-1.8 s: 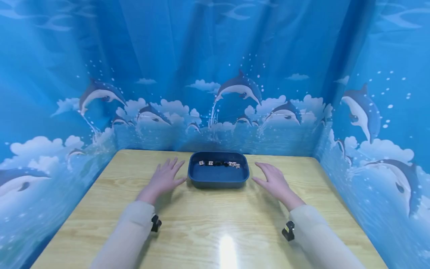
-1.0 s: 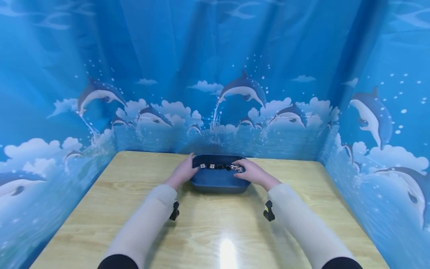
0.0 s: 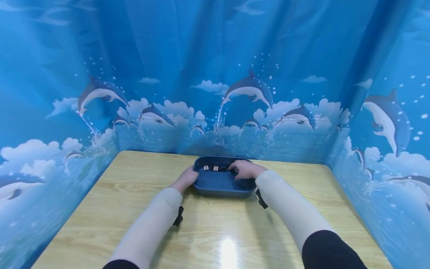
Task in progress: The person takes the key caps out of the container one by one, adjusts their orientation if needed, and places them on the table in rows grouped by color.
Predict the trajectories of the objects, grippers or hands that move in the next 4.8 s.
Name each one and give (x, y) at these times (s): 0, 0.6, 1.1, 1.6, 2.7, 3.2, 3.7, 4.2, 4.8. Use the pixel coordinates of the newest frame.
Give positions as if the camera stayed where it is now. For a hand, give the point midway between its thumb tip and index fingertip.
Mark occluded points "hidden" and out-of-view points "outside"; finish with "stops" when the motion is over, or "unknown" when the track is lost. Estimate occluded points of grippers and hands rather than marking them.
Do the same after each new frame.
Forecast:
black keycap: (232, 171) (235, 176) (237, 182) (236, 181) (235, 190) (229, 202) (226, 209) stops
right hand: (230, 175) (231, 180) (236, 183) (235, 183) (234, 191) (230, 204) (226, 211) stops

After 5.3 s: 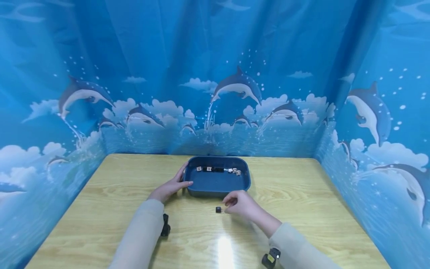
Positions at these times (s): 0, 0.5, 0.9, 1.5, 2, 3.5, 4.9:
black keycap: (217, 170) (217, 170) (217, 170) (217, 169) (217, 169) (230, 179) (229, 195)
right hand: (223, 207) (224, 183) (218, 175) (214, 172) (215, 173) (230, 181) (226, 196)

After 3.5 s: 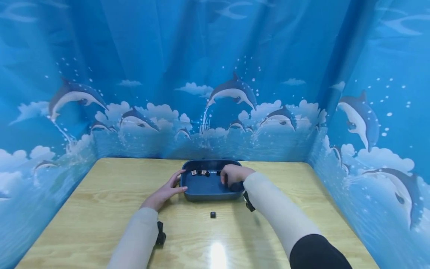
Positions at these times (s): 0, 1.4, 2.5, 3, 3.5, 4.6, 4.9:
black keycap: (225, 183) (224, 200) (220, 214) stops
right hand: (225, 185) (221, 201) (218, 215) (219, 216) (218, 216) (221, 202) (222, 190)

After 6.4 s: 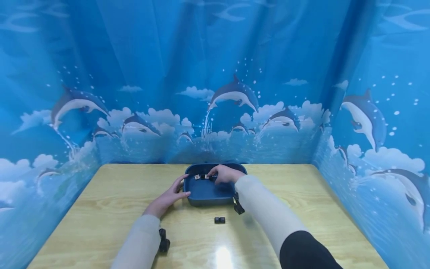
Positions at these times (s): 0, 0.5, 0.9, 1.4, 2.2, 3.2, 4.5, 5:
black keycap: (211, 178) (213, 179) (218, 184) (222, 185) (227, 186) (231, 213) (228, 218) (227, 218)
right hand: (211, 181) (211, 184) (217, 188) (221, 187) (225, 189) (229, 214) (226, 221) (226, 221)

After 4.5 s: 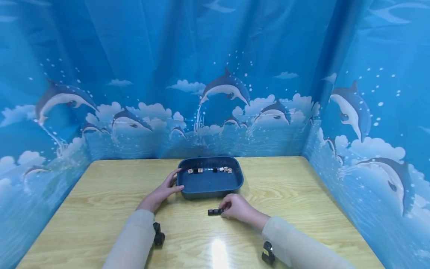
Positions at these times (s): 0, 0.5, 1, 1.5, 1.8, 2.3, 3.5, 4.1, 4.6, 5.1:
black keycap: (215, 170) (215, 170) (215, 170) (215, 170) (215, 170) (215, 170) (215, 171) (218, 175) (222, 181) (225, 179)
right hand: (220, 213) (219, 213) (221, 208) (220, 193) (217, 183) (216, 175) (214, 177) (216, 180) (221, 185) (225, 181)

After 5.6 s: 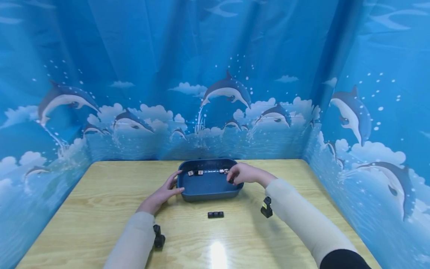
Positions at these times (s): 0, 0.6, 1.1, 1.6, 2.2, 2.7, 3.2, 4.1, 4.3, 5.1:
black keycap: (230, 181) (234, 189) (234, 199) (230, 210) (228, 212) stops
right hand: (230, 183) (232, 190) (232, 200) (229, 212) (227, 215) (226, 215) (225, 215) (224, 215) (224, 215) (218, 195)

